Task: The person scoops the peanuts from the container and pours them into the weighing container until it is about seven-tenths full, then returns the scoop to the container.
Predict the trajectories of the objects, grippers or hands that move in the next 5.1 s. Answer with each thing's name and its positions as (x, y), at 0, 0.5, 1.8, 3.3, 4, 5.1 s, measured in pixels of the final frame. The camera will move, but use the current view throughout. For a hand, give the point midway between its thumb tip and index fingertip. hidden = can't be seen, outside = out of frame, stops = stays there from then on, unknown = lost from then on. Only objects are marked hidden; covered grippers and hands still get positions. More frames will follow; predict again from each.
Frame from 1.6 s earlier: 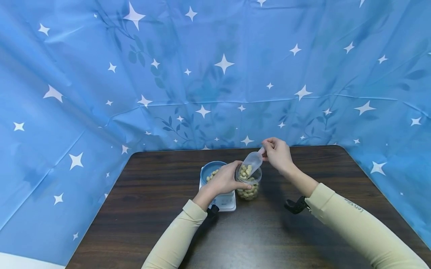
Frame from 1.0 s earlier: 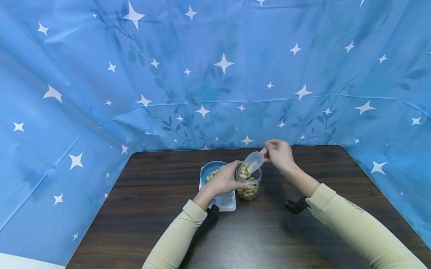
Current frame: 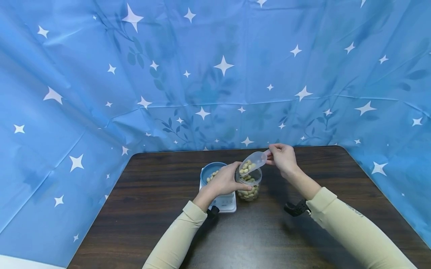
translucent plastic scoop: (255, 161) (256, 160) (242, 155) (243, 154) (252, 159) (249, 170)
left hand: (252, 176) (252, 176) (217, 175) (218, 175) (242, 174) (251, 177)
right hand: (273, 146) (275, 145) (261, 138) (260, 134) (264, 139) (250, 164)

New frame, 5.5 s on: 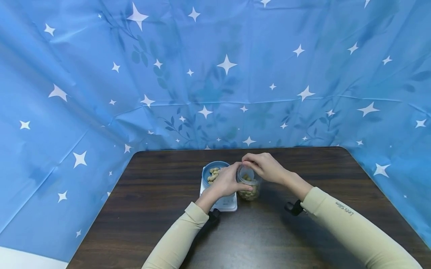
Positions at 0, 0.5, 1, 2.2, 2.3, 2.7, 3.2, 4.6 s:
translucent plastic scoop: (247, 173) (248, 173) (250, 168) (252, 165) (252, 164) (253, 167) (255, 164) (260, 159)
right hand: (247, 164) (247, 158) (253, 150) (261, 146) (262, 145) (264, 149) (269, 145) (279, 144)

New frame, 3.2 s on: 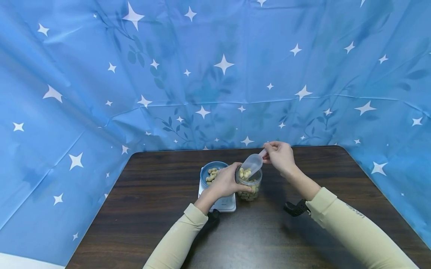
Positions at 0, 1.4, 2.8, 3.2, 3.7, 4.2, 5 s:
translucent plastic scoop: (253, 164) (258, 159) (258, 151) (250, 151) (241, 153) (236, 152) (244, 152)
left hand: (252, 177) (251, 175) (218, 173) (216, 175) unknown
right hand: (267, 145) (277, 143) (276, 136) (269, 136) (257, 135) (252, 134) (260, 132)

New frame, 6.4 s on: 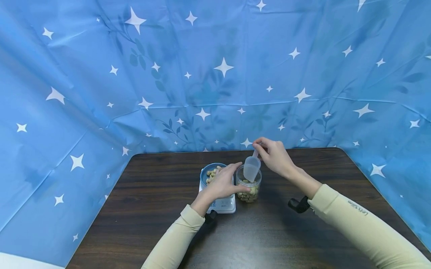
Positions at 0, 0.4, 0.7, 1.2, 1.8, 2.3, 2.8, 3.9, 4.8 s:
translucent plastic scoop: (253, 166) (251, 169) (249, 171) (247, 176) (247, 176) (247, 171) (250, 168) (250, 166) (256, 161)
right hand: (256, 146) (250, 156) (247, 161) (245, 169) (247, 160) (254, 153) (261, 148) (263, 147) (274, 146)

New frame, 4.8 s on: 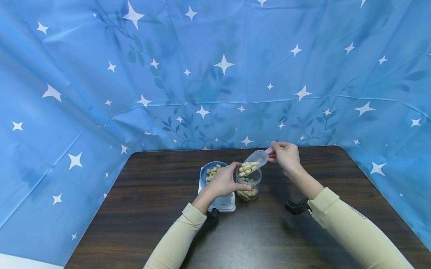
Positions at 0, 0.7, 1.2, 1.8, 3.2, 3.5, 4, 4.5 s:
translucent plastic scoop: (256, 160) (259, 159) (257, 153) (242, 155) (243, 154) (248, 153) (256, 154) (254, 161)
left hand: (250, 176) (244, 173) (222, 173) (216, 175) (215, 175) (218, 171) (230, 170) (244, 174)
right hand: (274, 144) (279, 144) (278, 140) (261, 139) (261, 135) (266, 134) (275, 134) (268, 141)

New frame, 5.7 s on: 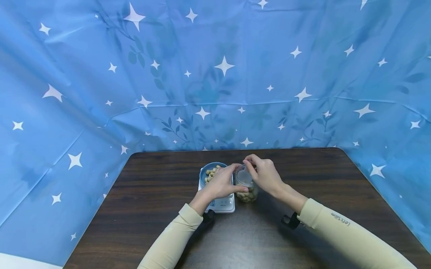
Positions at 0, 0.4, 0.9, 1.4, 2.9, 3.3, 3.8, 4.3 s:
translucent plastic scoop: (244, 175) (246, 173) (252, 166) (254, 163) (260, 159) (260, 157) (256, 154) (240, 155)
left hand: (248, 177) (249, 178) (248, 177) (248, 177) (248, 176) (239, 173) (220, 170) (215, 176)
right hand: (248, 162) (254, 153) (266, 145) (271, 145) (281, 145) (281, 144) (276, 141) (259, 139)

